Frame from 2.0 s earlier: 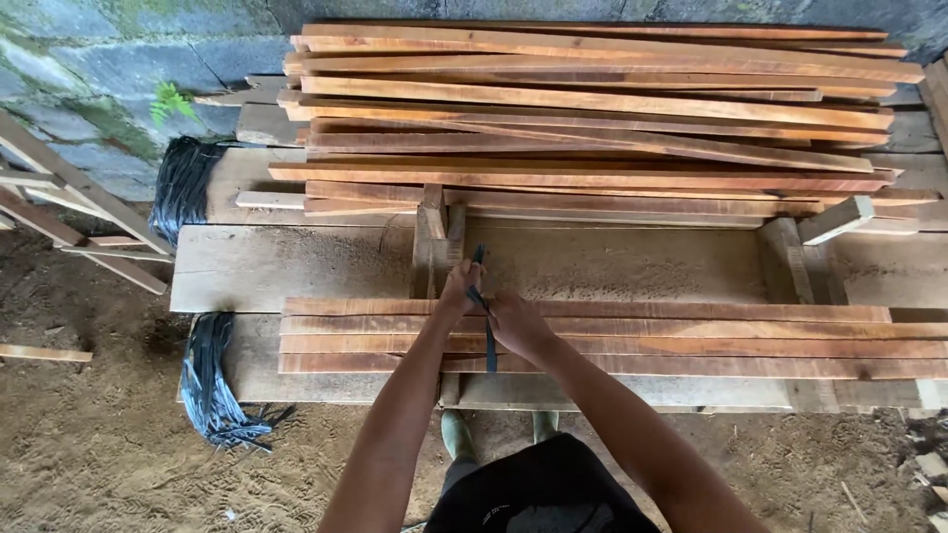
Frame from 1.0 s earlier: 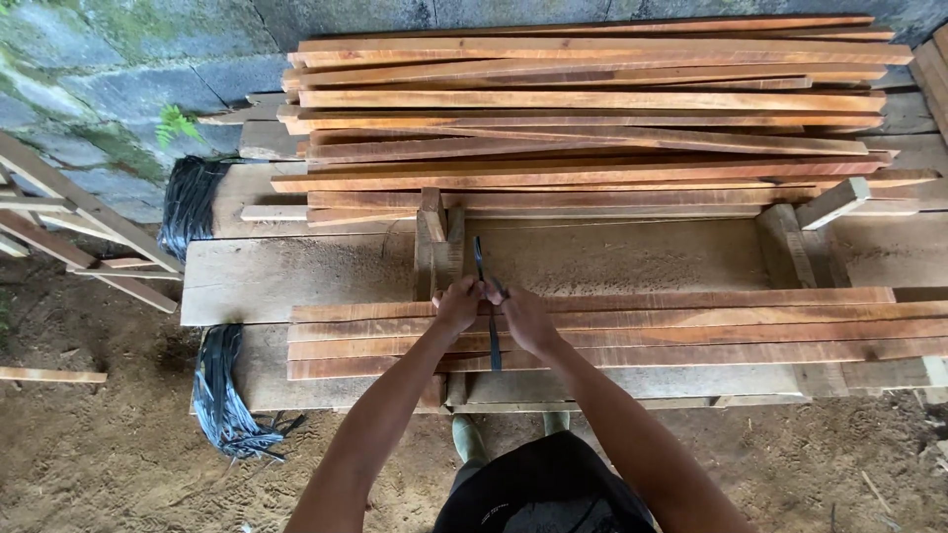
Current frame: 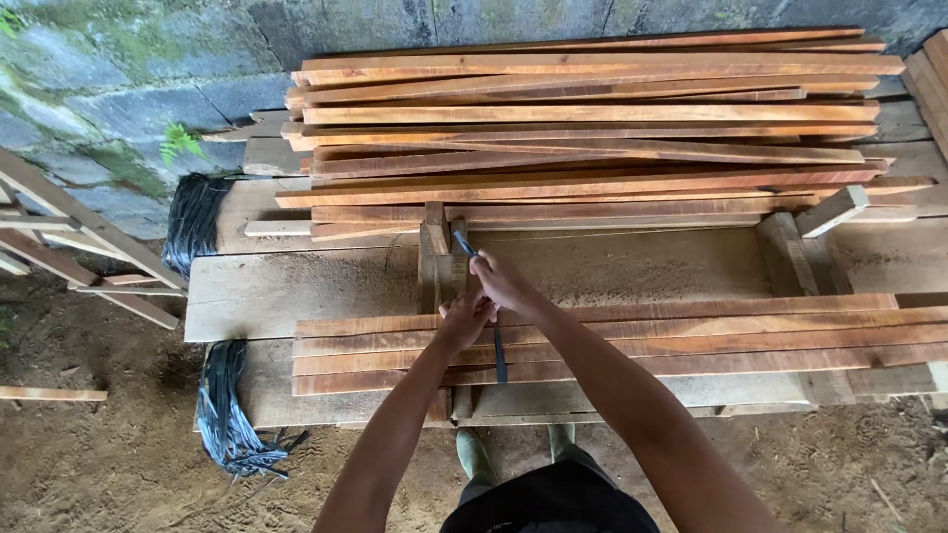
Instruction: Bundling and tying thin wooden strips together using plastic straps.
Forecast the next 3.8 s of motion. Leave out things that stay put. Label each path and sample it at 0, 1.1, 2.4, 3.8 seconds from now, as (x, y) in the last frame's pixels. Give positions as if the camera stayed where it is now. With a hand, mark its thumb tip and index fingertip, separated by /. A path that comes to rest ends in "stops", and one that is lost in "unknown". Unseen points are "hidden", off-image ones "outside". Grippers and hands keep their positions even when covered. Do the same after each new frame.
left hand: (495, 302)/(499, 292) (491, 299)/(484, 298) (488, 307)/(477, 304) (499, 315)/(485, 312)
right hand: (475, 264)/(474, 268) (500, 305)/(494, 294) (496, 306)/(493, 299) (484, 301)/(503, 314)

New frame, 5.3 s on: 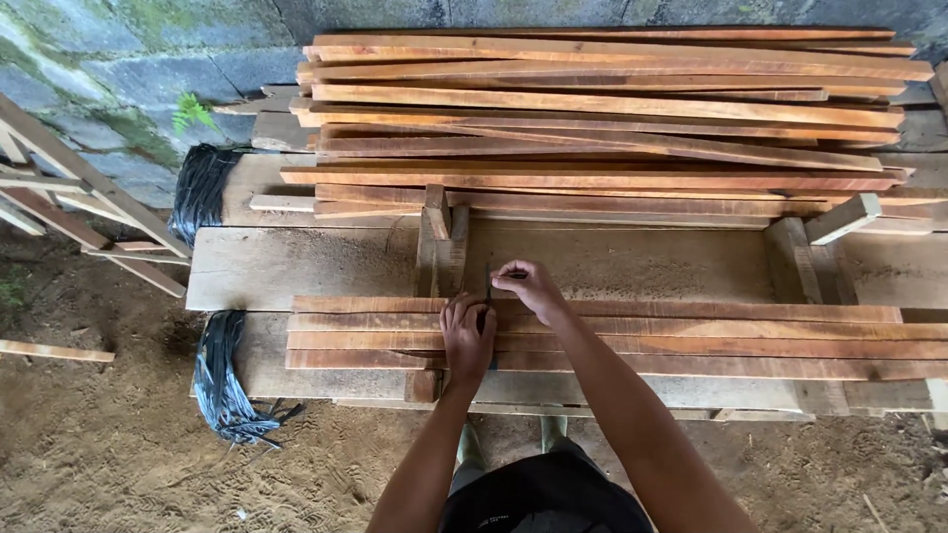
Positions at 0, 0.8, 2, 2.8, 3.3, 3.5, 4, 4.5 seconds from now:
black plastic strap: (489, 301) (488, 294) (476, 293) (489, 322) stops
left hand: (493, 309)/(487, 310) (485, 306)/(485, 315) (501, 318)/(484, 294) (448, 320)/(439, 286) (451, 328)/(442, 292) (449, 332)/(442, 297) (424, 381)/(415, 330) (393, 402)/(409, 355)
right hand: (492, 284)/(496, 277) (485, 251)/(487, 263) (484, 268)/(492, 287) (481, 302)/(497, 296) (465, 331)/(495, 297) (472, 338)/(497, 303) (484, 350)/(510, 314) (411, 332)/(436, 319)

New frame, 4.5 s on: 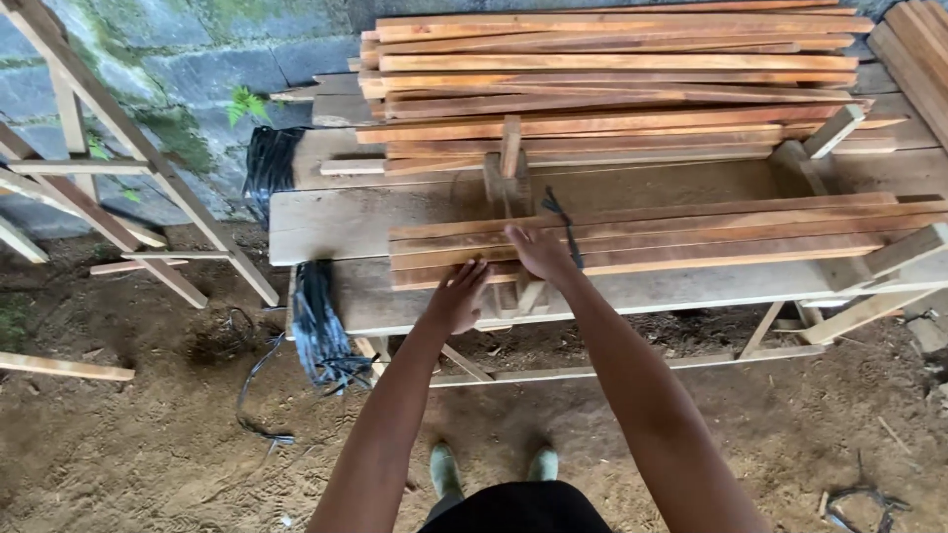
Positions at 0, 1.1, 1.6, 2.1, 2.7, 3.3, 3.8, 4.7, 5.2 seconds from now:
black plastic strap: hidden hidden hidden hidden (387, 233) (509, 258) (554, 268) (586, 236) (580, 218)
left hand: (478, 312)/(492, 266) (366, 294)/(369, 295) (334, 312)/(326, 318) (348, 267)/(345, 272) (416, 255)/(413, 263) (520, 285)/(518, 281) (553, 263)/(558, 271) (532, 223)/(538, 223) (550, 182)/(556, 182)
right hand: (503, 231)/(512, 232) (515, 254)/(532, 256) (517, 257)/(532, 257) (516, 256)/(531, 257) (513, 252)/(526, 260) (498, 255)/(501, 233) (550, 266)/(545, 274) (659, 253)/(656, 255) (658, 196)/(663, 173)

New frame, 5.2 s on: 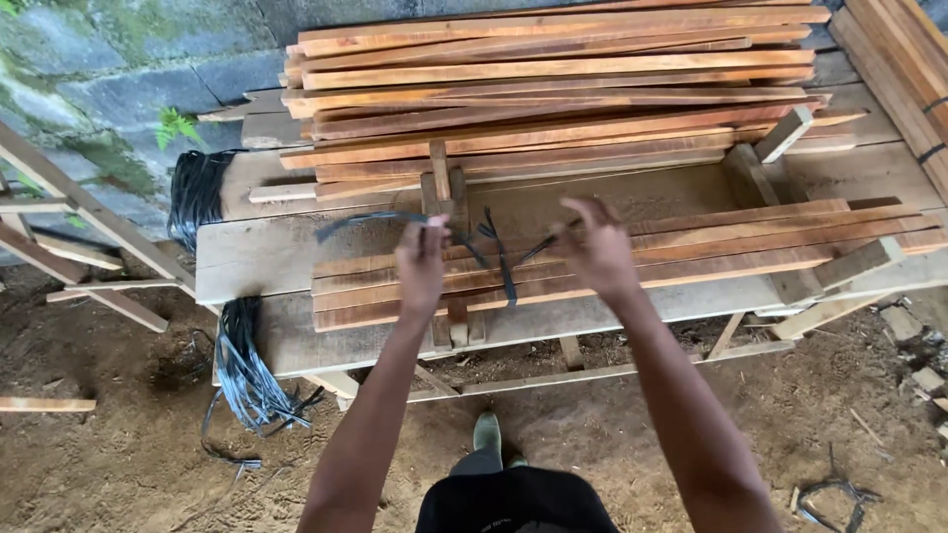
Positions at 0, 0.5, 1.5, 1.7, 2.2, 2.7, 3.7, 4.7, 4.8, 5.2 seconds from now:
black plastic strap: (477, 255) (527, 211) (642, 149) (646, 152) (621, 139) (667, 147) (738, 156) (702, 201) (703, 201) (687, 210)
left hand: (441, 218)/(450, 216) (502, 201)/(511, 202) (576, 149)/(583, 152) (558, 149)/(566, 150) (515, 133)/(524, 137) (611, 131)/(615, 134) (674, 173)/(670, 172) (640, 305)/(635, 306) (632, 299)/(629, 297) (666, 282)/(677, 284)
right hand: (557, 227)/(561, 203) (517, 219)/(518, 212) (716, 154)/(714, 153) (734, 157)/(729, 158) (737, 143)/(734, 141) (759, 145)/(751, 144) (750, 154)/(743, 155) (715, 176)/(708, 184) (712, 182)/(702, 191) (697, 207)/(678, 213)

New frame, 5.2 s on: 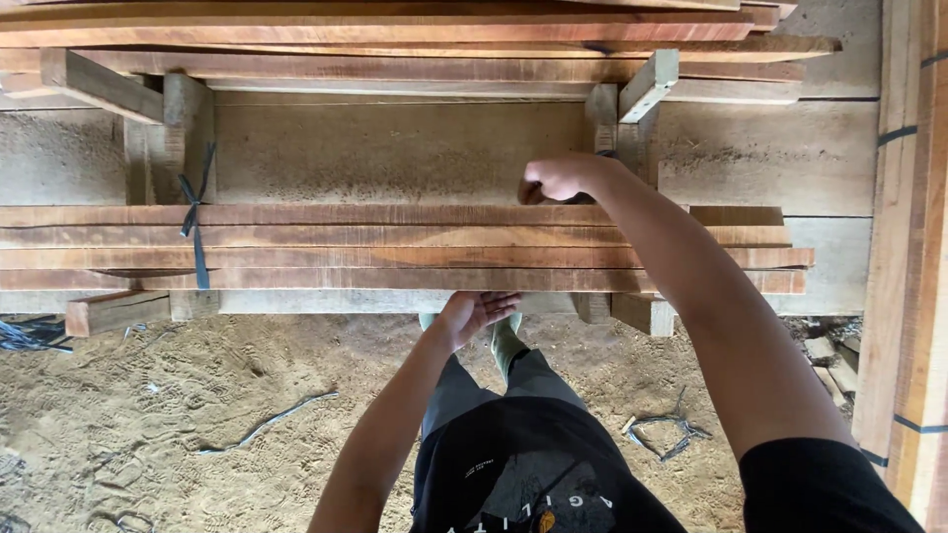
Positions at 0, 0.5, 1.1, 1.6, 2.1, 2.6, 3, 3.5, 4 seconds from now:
black plastic strap: (530, 194) (504, 315) (525, 299) (543, 282) (550, 293) (553, 295) (553, 286) (549, 298) (554, 259)
left hand: (483, 282)/(504, 281) (508, 298)/(508, 299) (526, 320)/(530, 330) (525, 341)/(526, 350) (522, 376)/(522, 366) (519, 380)/(522, 363) (530, 382)/(523, 373) (544, 342)/(555, 338) (531, 239)/(560, 248)
right hand: (538, 194)/(523, 193) (543, 199)/(538, 202) (554, 198)/(556, 202) (552, 285)/(567, 249) (557, 327)/(564, 289) (561, 339)/(563, 299) (557, 322)/(557, 304) (552, 338)/(565, 340) (574, 223)/(564, 224)

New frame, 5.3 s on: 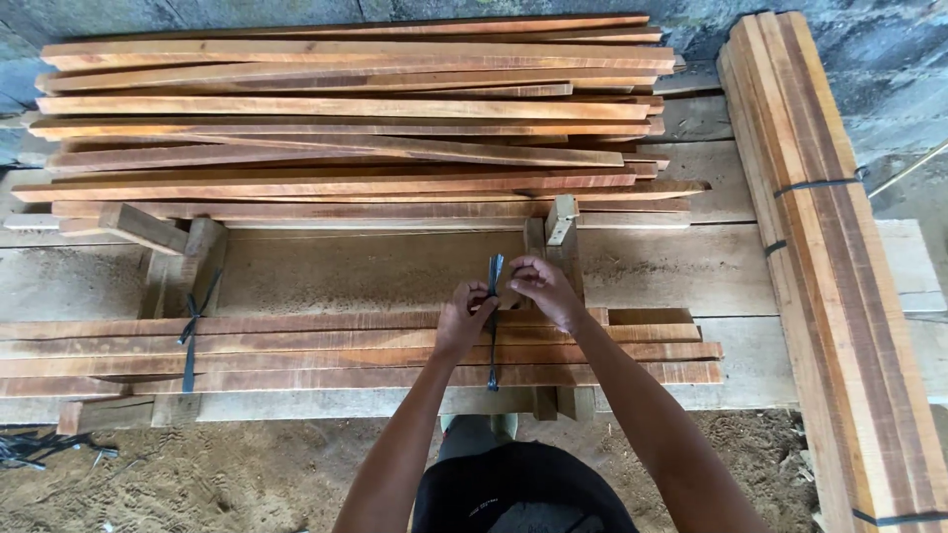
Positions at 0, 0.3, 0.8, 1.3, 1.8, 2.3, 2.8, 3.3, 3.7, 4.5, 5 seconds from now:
left hand: (496, 296)/(485, 291) (496, 295)/(486, 291) (499, 297)/(501, 291) (510, 312)/(503, 292) (494, 300)/(490, 296) (512, 309)/(505, 304) (497, 276)/(499, 310) (482, 272)/(493, 288) (491, 285)/(490, 292) (490, 294)/(493, 299) (493, 289)/(492, 291)
right hand: (508, 286)/(511, 264) (509, 284)/(514, 267) (502, 301)/(503, 283) (508, 281)/(507, 273) (513, 279)/(509, 274) (513, 291)/(511, 280) (510, 278)/(507, 271) (510, 270)/(507, 264) (516, 267)/(512, 263) (520, 265)/(520, 272) (505, 284)/(507, 284)

